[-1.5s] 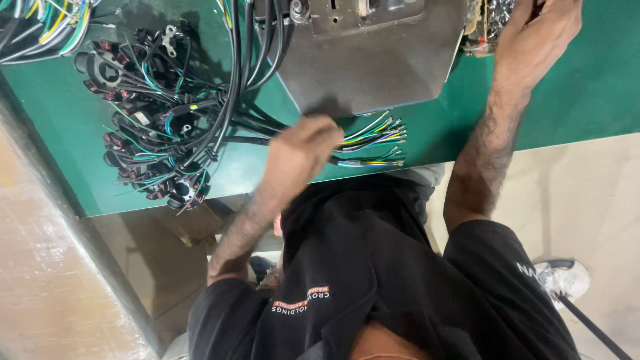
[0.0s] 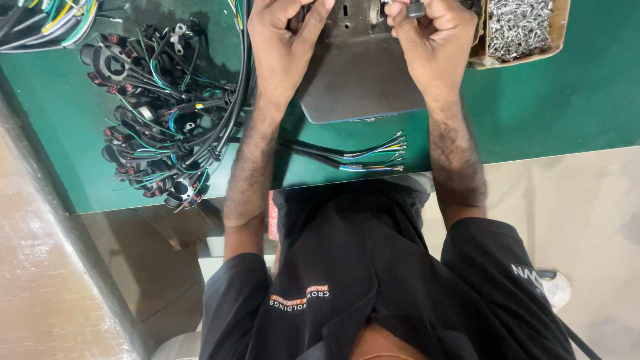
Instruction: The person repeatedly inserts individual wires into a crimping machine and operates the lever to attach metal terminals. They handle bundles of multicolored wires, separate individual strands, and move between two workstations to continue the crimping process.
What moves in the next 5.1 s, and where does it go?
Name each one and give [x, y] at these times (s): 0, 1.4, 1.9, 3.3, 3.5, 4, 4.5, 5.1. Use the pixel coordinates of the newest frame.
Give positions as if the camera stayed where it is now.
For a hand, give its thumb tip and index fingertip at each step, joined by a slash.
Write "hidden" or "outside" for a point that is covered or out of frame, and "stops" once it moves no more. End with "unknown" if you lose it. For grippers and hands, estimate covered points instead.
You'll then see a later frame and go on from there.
black stator cable with multicolored wire ends: [290, 143] [290, 143] [287, 146] [245, 82] [245, 82] hidden hidden hidden
black stator cable with multicolored wire ends: [295, 152] [295, 152] [295, 152] [295, 152] [295, 152] [295, 152] [295, 152] [282, 155]
left hand: outside outside [359, 160]/[358, 154] [336, 7]/[330, 2] [338, 7]/[332, 1] outside/[252, 14] [268, 36]/[269, 37] [356, 177]/[355, 172]
right hand: [397, 1]/[394, 4] [507, 18]/[513, 1] [540, 15]/[549, 10] [386, 3]/[383, 3] [387, 2]/[383, 5] [428, 4]/[419, 4] [494, 38]/[508, 17] [534, 8]/[540, 20]

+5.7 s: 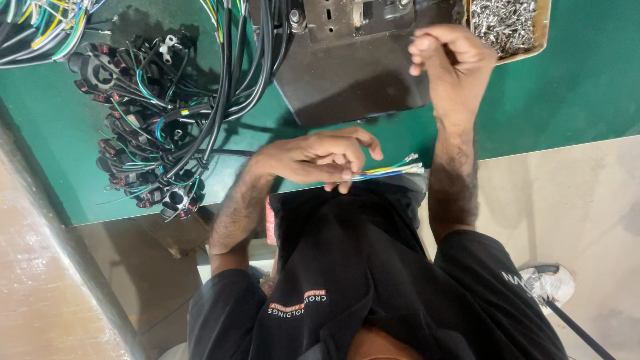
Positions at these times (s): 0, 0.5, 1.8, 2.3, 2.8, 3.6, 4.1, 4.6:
bundle of stator coils with black cables and multicolored wires: [182, 118] [182, 118] [182, 118] [192, 26] [212, 98] [171, 103] [3, 84] outside
black stator cable with multicolored wire ends: [250, 154] [237, 109] hidden hidden hidden hidden hidden hidden
left hand: [346, 172]/[350, 171] [310, 22]/[308, 9] outside outside [294, 33]/[245, 8] [129, 80]/[70, 57] unknown
right hand: [424, 35]/[422, 32] [377, 6]/[379, 9] [359, 53]/[353, 44] outside outside unknown

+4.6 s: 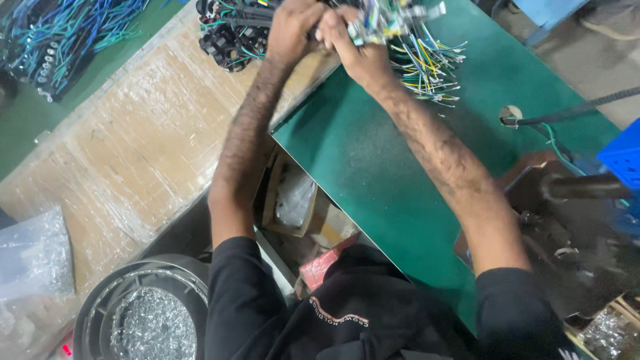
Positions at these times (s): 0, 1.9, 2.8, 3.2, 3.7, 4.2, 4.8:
bundle of stator coils with black cables and multicolored wires: [315, 25] outside stops
left hand: [343, 38]/[335, 19] [415, 227]/[453, 234] [482, 260]/[513, 262] [496, 257]/[522, 247] outside outside outside

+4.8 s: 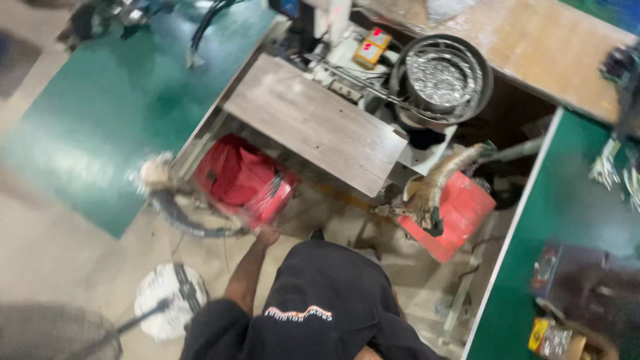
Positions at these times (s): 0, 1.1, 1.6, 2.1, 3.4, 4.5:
left hand: [289, 225]/[284, 225] [314, 158]/[309, 155] unknown
right hand: [383, 273]/[386, 280] [335, 149]/[339, 141] [313, 121]/[321, 104] [284, 101]/[301, 83] [310, 134]/[324, 115] [313, 124]/[325, 112]

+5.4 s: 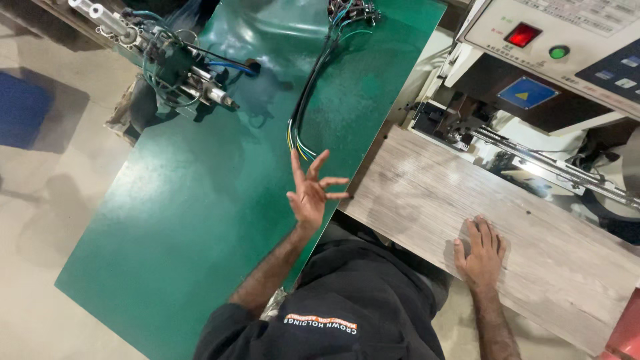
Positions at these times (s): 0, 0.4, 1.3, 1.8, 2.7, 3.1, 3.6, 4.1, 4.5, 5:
single stator coil with black cables and colored wires: [320, 60] [320, 60] [329, 67] [322, 93] [330, 113] [346, 140] [344, 139] [345, 145] stops
left hand: [296, 197]/[292, 154] [311, 81]/[322, 73] [353, 30]/outside [328, 49]/[309, 31] [320, 60]/[298, 49] [319, 91]/[301, 80] [394, 170]/[394, 135] [418, 179]/[418, 173] [400, 182]/[404, 173] [395, 172]/[401, 165]
right hand: [456, 241]/[468, 222] [457, 237]/[469, 220] [463, 241]/[474, 225] [463, 247]/[475, 230] [356, 189]/[357, 176] [413, 185]/[414, 179] [412, 194]/[410, 184] [429, 205]/[442, 200] [432, 173]/[425, 164] [429, 167]/[419, 162]

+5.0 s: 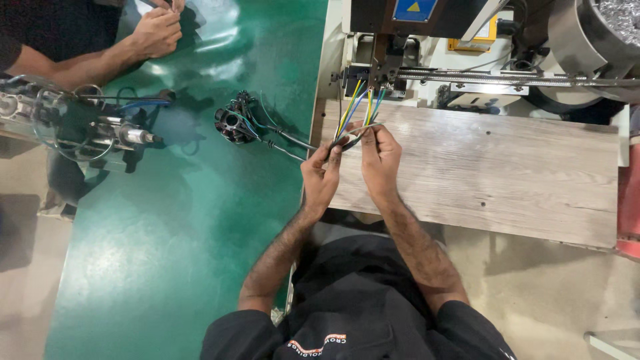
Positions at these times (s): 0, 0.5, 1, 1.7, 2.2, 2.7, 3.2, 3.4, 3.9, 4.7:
left hand: [339, 148]/[343, 139] [345, 149]/[345, 140] [342, 149]/[342, 142] [349, 166]/[339, 137] [355, 131]/[362, 124] [360, 150]/[361, 132] [356, 134]/[353, 129] [335, 117]/[331, 109] [364, 127]/[372, 132] [303, 118]/[320, 125]
right hand: [366, 129]/[356, 128] [357, 125]/[347, 123] [361, 130]/[341, 122] [363, 143]/[354, 154] [367, 153]/[354, 162] [365, 154]/[351, 156] [362, 153]/[350, 162] [362, 156]/[352, 167] [364, 149]/[352, 155] [329, 157]/[327, 167]

